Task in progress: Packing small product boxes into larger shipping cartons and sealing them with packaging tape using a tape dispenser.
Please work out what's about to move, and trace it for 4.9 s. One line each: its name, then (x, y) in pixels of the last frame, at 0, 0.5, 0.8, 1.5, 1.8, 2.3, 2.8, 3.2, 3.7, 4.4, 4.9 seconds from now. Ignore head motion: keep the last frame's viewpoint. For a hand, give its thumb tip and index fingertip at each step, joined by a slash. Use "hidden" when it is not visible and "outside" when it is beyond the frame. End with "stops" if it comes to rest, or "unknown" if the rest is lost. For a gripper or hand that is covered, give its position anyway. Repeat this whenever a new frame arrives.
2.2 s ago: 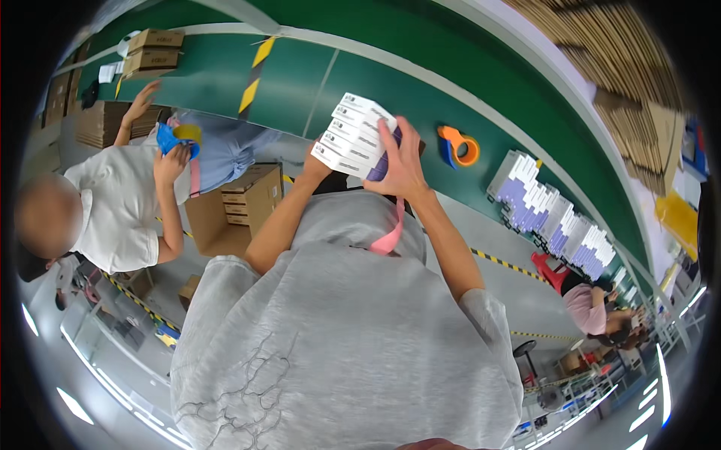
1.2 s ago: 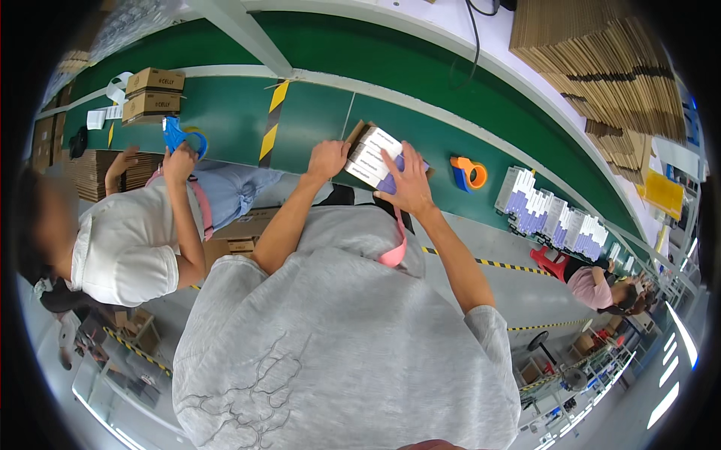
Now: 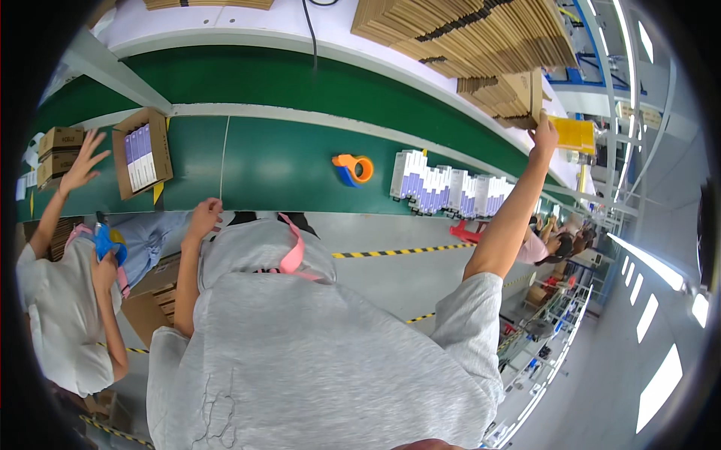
small brown cardboard carton: (524, 94) (522, 85) (539, 86) (428, 158) (379, 161) (294, 164) (307, 169) (318, 167) (295, 157) (311, 178) (313, 176)
small brown cardboard carton: hidden hidden hidden (424, 171) (375, 155) (287, 165) (235, 154) (208, 162) stops
left hand: (221, 205)/(222, 205) (244, 198)/(244, 199) (291, 166)/(292, 171) (405, 157)/(404, 135) (333, 196)/(352, 172) (288, 210)/(279, 189) (200, 191)/(198, 189) (311, 186)/(296, 165) (277, 174)/(274, 166) (275, 176)/(267, 186) (303, 180)/(278, 156)
right hand: (540, 110)/(539, 115) (539, 100)/(548, 103) (570, 129)/(576, 126) (455, 200)/(439, 184) (407, 166)/(386, 148) (295, 171)/(297, 155) (326, 172)/(323, 177) (329, 167)/(323, 172) (347, 159)/(342, 162) (343, 167)/(350, 167) (310, 202)/(320, 196)

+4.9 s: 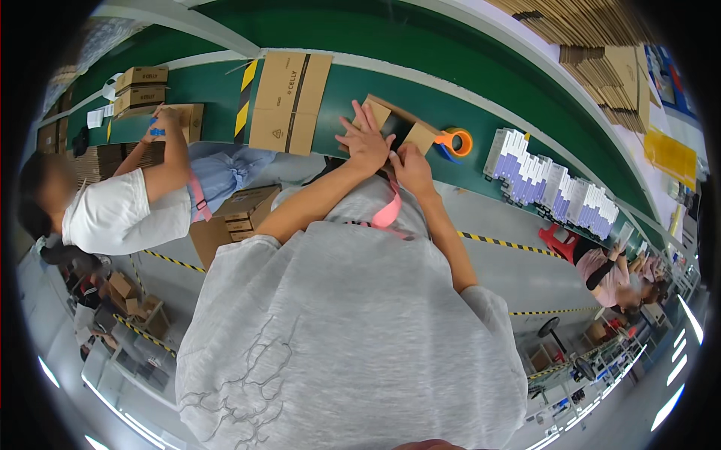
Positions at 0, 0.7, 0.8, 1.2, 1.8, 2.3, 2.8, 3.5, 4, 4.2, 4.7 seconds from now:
small brown cardboard carton: (397, 132) (402, 146) (395, 147) (387, 153) (397, 154) (394, 150) (394, 150) (393, 153) (396, 152) (398, 160) (405, 160)
orange and blue tape dispenser: (454, 143) (454, 143) (454, 143) (454, 143) (457, 131) (405, 168) (405, 164) (402, 163) (403, 163) (407, 168) (449, 204)
left hand: (387, 134)/(363, 105) (387, 138)/(373, 115) (384, 140)/(373, 115) (389, 143)/(383, 116) (383, 132)/(382, 112) (388, 130)/(382, 106) (393, 147)/(391, 146) (367, 129)/(358, 134) (384, 140)/(391, 109) (371, 157)/(410, 131) (366, 154)/(412, 129)
right hand: (389, 158)/(401, 154) (433, 135)/(442, 123) (412, 148)/(420, 127) (398, 163)/(401, 136) (445, 141)/(460, 138) (406, 177)/(409, 168) (406, 171)/(409, 164) (399, 161)/(412, 172) (401, 162)/(411, 167) (400, 162)/(409, 166) (445, 203)/(456, 220)

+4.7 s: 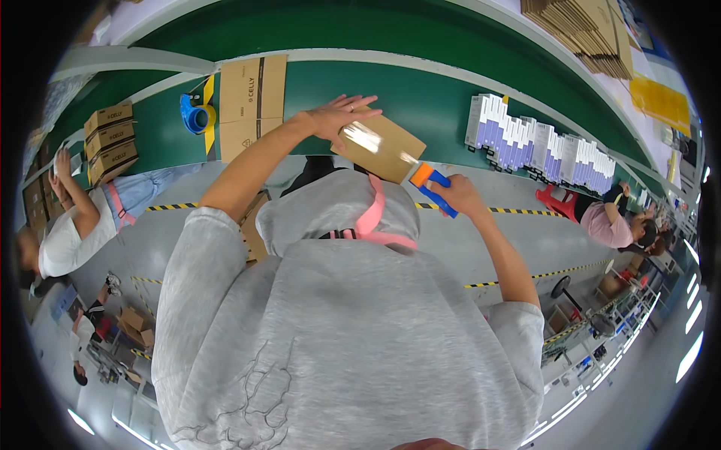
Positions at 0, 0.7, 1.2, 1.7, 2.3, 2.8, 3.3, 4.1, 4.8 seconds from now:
small brown cardboard carton: (380, 145) (379, 152) (358, 143) (321, 132) (330, 134) (328, 133) (333, 136) (333, 126) (359, 131)
small brown cardboard carton: (252, 107) (252, 107) (252, 107) (252, 107) (252, 107) (252, 107) (252, 107) (255, 111) (266, 98)
orange and blue tape dispenser: (430, 184) (417, 175) (415, 156) (423, 112) stops
bunch of white and purple product boxes: (487, 121) (487, 121) (487, 121) (487, 121) (487, 121) (488, 119) (431, 103) (333, 127) (358, 127)
left hand: (338, 147)/(381, 112) (350, 157)/(373, 122) (319, 121)/(322, 114) (347, 154)/(339, 148) (364, 156)/(354, 149) (368, 155)/(356, 148) (294, 129)/(290, 120) (277, 133)/(271, 126) (244, 137)/(242, 144)
right hand: (428, 183)/(443, 198) (411, 178)/(427, 183) (397, 164)/(404, 156) (489, 149)/(501, 162) (463, 123)/(500, 122) (471, 116)/(508, 112) (415, 134)/(468, 91) (357, 153)/(362, 129) (403, 143)/(411, 149)

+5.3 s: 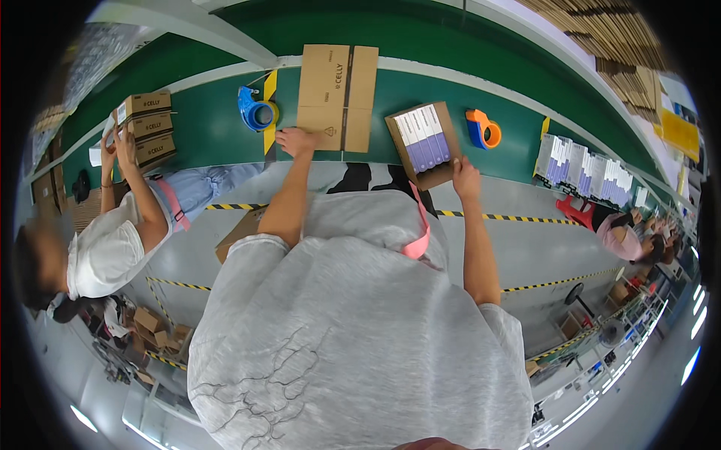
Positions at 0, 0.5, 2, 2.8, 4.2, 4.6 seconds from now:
small brown cardboard carton: (425, 144) (431, 141) (329, 106) stops
small brown cardboard carton: (337, 98) (353, 92) (461, 131) (429, 138) (450, 162) (447, 165)
bunch of white and purple product boxes: (422, 139) (432, 136) (330, 106) stops
left hand: (317, 130)/(288, 130) (341, 123)/(317, 121) (462, 173)/(446, 153) (417, 124)/(388, 122) (442, 161)/(426, 128) (436, 152)/(423, 127)
right hand: (456, 159)/(461, 161) (455, 162)/(460, 162) (473, 104)/(478, 87) (456, 182)/(468, 150) (469, 129)/(472, 127) (482, 126)/(483, 129)

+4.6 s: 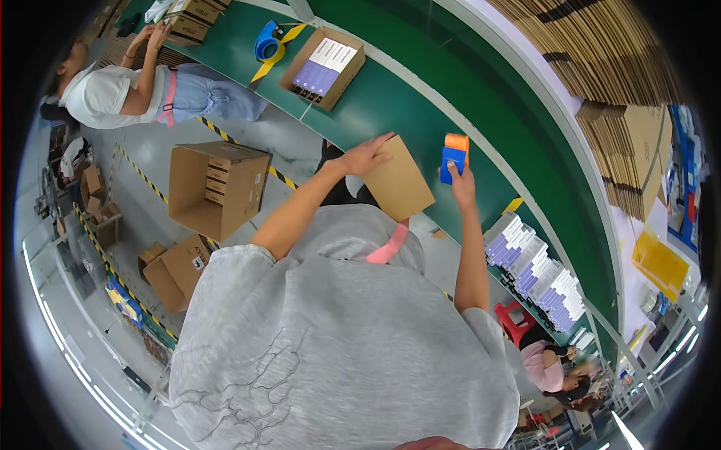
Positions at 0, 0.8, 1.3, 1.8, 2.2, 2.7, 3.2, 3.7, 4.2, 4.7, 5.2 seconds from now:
small brown cardboard carton: (397, 179) (400, 176) (400, 176) (400, 176) (401, 179) (406, 186) (410, 188) (408, 191) (383, 152) (366, 134) (365, 137)
orange and blue tape dispenser: (454, 156) (432, 181) (416, 199) (413, 191) (416, 191) (414, 194) (436, 245) (424, 237) (457, 192) stops
left hand: (390, 157)/(393, 131) (401, 180)/(400, 185) (389, 149)/(388, 151) (391, 141)/(389, 139) (394, 144)/(389, 156) (417, 143)/(417, 145) (420, 146)/(424, 150) (413, 139)/(417, 147) (381, 142)/(385, 130) (384, 167)/(386, 158) (391, 169)/(391, 159)

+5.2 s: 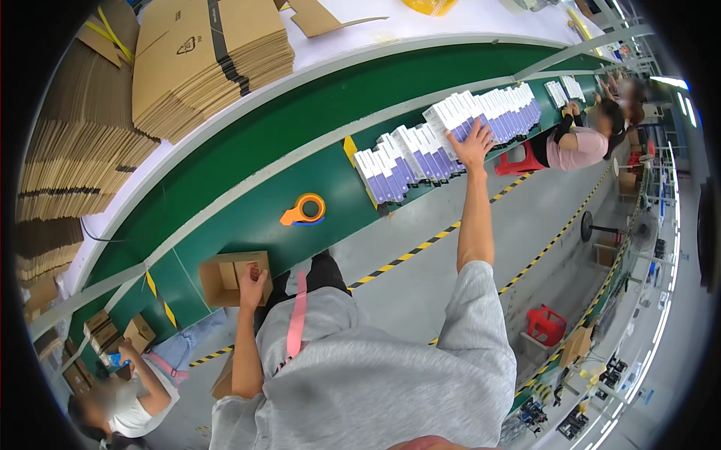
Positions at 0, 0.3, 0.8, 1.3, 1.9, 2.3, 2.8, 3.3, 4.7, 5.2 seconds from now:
small brown cardboard carton: (235, 279) (239, 279) (243, 281) (231, 279) (252, 267) (258, 264) (238, 275) (157, 299) stops
bunch of white and purple product boxes: (455, 125) (453, 122) (448, 124) (223, 291) (241, 280) (250, 272) (233, 277) (156, 305) stops
flat brown cardboard carton: hidden hidden hidden hidden hidden hidden hidden (194, 31) (275, 157) (233, 231)
left hand: (265, 271)/(259, 266) (270, 269)/(264, 265) (275, 272)/(268, 269) (239, 292)/(233, 285) (235, 289)/(239, 288) (237, 286)/(239, 284) (221, 294)/(226, 297) (206, 303)/(216, 296) (211, 282)/(217, 277) (261, 265)/(241, 252)
right hand: (448, 135)/(482, 123) (445, 137)/(473, 117) (444, 132)/(466, 104) (264, 303)/(234, 253) (272, 280)/(243, 264) (276, 271)/(255, 266) (263, 279)/(254, 273) (298, 27)/(302, 11) (339, 272)/(337, 270) (266, 268)/(263, 262)

